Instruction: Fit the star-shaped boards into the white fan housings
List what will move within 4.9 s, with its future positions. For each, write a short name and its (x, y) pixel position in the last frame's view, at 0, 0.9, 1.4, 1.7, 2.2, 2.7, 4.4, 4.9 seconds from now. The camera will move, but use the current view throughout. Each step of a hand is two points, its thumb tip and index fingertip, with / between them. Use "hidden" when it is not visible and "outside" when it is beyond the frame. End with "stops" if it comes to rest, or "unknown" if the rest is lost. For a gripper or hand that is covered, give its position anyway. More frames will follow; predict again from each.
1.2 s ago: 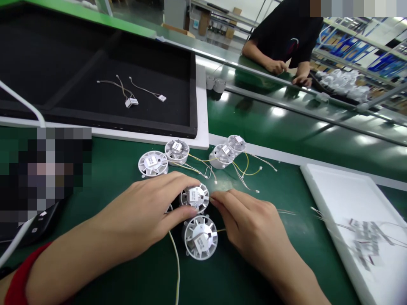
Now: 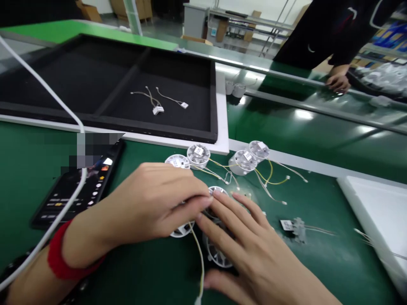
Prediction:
white fan housing: (216, 202) (241, 178) stops
white fan housing: (220, 247) (254, 205) stops
white fan housing: (181, 225) (188, 229) (198, 233) (205, 236) (215, 239) stops
star-shaped board with wire: (216, 199) (242, 175) stops
star-shaped board with wire: (295, 229) (295, 229) (295, 229) (298, 227) (233, 254) (226, 222) (210, 212) (219, 216)
left hand: (208, 195)/(200, 205) (182, 231)/(204, 231) unknown
right hand: (201, 272)/(195, 217) (219, 221)/(211, 225) (280, 209)/(277, 206) (306, 221)/(301, 219) (245, 239)/(246, 246) (242, 228)/(239, 230) (240, 223)/(218, 213) unknown

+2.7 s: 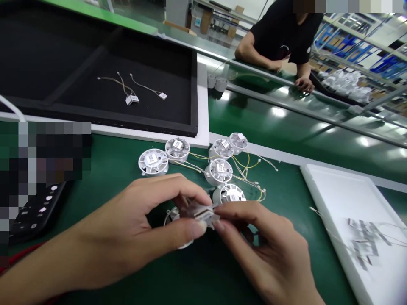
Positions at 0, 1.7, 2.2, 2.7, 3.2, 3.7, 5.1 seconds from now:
white fan housing: (178, 227) (178, 227) (178, 227) (178, 227) (178, 227) (190, 231) (192, 229)
star-shaped board with wire: (201, 215) (187, 207) (196, 209) (204, 211) (191, 216) (193, 232) (192, 229)
right hand: (216, 219)/(212, 221) (215, 214)/(194, 207) unknown

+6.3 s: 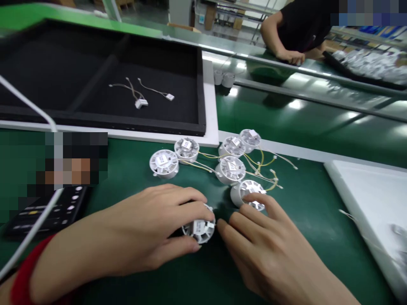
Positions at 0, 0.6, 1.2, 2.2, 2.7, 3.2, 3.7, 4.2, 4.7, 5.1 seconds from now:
white fan housing: (231, 170) (231, 170) (231, 170) (227, 173) (216, 188) (218, 188) (231, 181) (225, 184) (233, 180) (234, 184)
white fan housing: (249, 195) (249, 195) (249, 195) (235, 204) (224, 223) (226, 227) (234, 217) (229, 217) (242, 216) hidden
white fan housing: (199, 224) (197, 220) (201, 218) (198, 217) (196, 214) (202, 219) (213, 206) (209, 211) (221, 211) (224, 211)
white fan housing: (164, 164) (164, 164) (164, 164) (174, 182) (171, 195) (175, 205) (183, 198) (184, 204) (193, 202) (196, 201)
white fan housing: (187, 149) (187, 149) (187, 149) (187, 149) (194, 153) (197, 167) (198, 174) (195, 178) (204, 175) (208, 176)
star-shaped board with wire: (233, 168) (233, 168) (233, 168) (229, 172) (217, 186) (219, 187) (232, 180) (226, 182) (234, 178) (235, 183)
star-shaped board with wire: (200, 225) (198, 218) (202, 214) (198, 216) (196, 214) (202, 218) (213, 204) (209, 210) (220, 211) (224, 211)
left hand: (193, 237)/(211, 222) (199, 232)/(212, 215) (197, 225)/(213, 225) (183, 199)/(192, 164) (180, 224)/(201, 166) (180, 220)/(207, 179) (186, 208)/(202, 180) (176, 208)/(203, 191) (178, 201)/(205, 189) (188, 203)/(227, 178)
right hand: (233, 225)/(228, 247) (228, 221)/(224, 241) (271, 201)/(253, 204) (225, 215)/(223, 169) (193, 259)/(199, 195) (207, 233)/(201, 200) (210, 221)/(212, 185) (214, 229)/(203, 188) (232, 230)/(209, 182) (228, 236)/(211, 181)

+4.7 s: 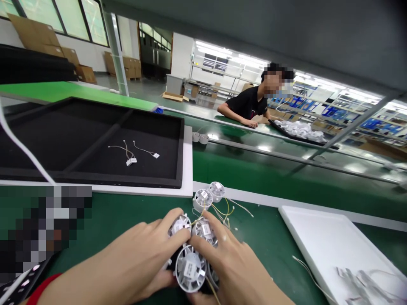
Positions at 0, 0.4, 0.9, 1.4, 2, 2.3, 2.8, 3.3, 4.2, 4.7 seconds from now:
white fan housing: (205, 231) (207, 235) (205, 234) (205, 232) (207, 229) (206, 231) (204, 234) (202, 236) (226, 157) (232, 134)
white fan housing: (191, 269) (194, 269) (190, 263) (190, 263) (190, 258) (189, 259) (187, 270) (186, 271) (214, 172) (227, 138)
white fan housing: (167, 261) (171, 258) (164, 253) (163, 254) (167, 251) (166, 254) (158, 267) (160, 263) (193, 165) (219, 134)
white fan housing: (180, 227) (185, 226) (185, 226) (184, 226) (186, 224) (182, 227) (180, 236) (181, 234) (207, 152) (223, 130)
star-shaped board with wire: (205, 229) (208, 234) (206, 232) (205, 230) (208, 227) (207, 229) (205, 232) (203, 233) (226, 155) hidden
star-shaped board with wire: (190, 269) (194, 269) (190, 262) (190, 262) (190, 256) (189, 258) (187, 268) (186, 268) (214, 170) hidden
left hand: (151, 261)/(180, 243) (161, 263)/(200, 229) (157, 287)/(188, 211) (153, 295)/(183, 223) (166, 254)/(191, 219) (169, 256)/(189, 222) (155, 290)/(183, 217) (161, 282)/(185, 221) (196, 176)/(210, 141) (223, 139)/(225, 131)
right hand: (203, 294)/(183, 234) (200, 304)/(186, 233) (190, 287)/(187, 240) (189, 285)/(188, 239) (179, 290)/(191, 230) (181, 284)/(191, 238) (181, 295)/(188, 243) (181, 296)/(187, 245) (207, 184)/(211, 159) (226, 140)/(227, 133)

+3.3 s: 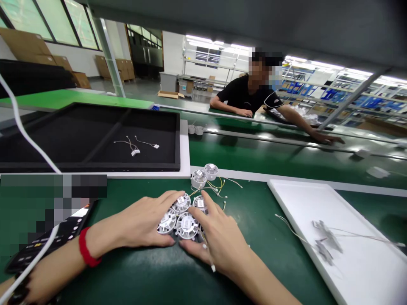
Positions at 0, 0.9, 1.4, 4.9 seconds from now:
white fan housing: (199, 204) (214, 139) (224, 123) hidden
white fan housing: (187, 226) (204, 153) (219, 128) hidden
white fan housing: (166, 222) (186, 149) (212, 125) hidden
white fan housing: (181, 202) (198, 137) (216, 121) hidden
star-shaped board with wire: (200, 202) (214, 138) hidden hidden
star-shaped board with wire: (187, 225) (204, 151) hidden hidden
left hand: (168, 237)/(185, 195) (190, 157)/(200, 128) (216, 129)/(218, 121) unknown
right hand: (185, 244)/(187, 212) (199, 163)/(202, 143) (219, 130)/(219, 123) (215, 123)/(219, 120)

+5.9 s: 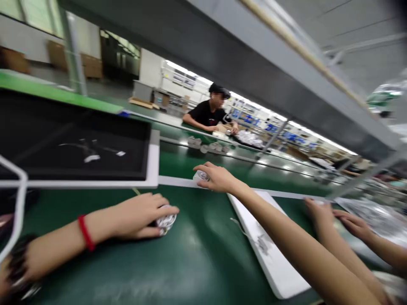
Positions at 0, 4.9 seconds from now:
white fan housing: (165, 219) (101, 211)
white fan housing: (202, 178) (122, 195)
left hand: (155, 225)/(175, 211) (111, 223)/(126, 194)
right hand: (199, 182)/(197, 171) (124, 206)/(127, 216)

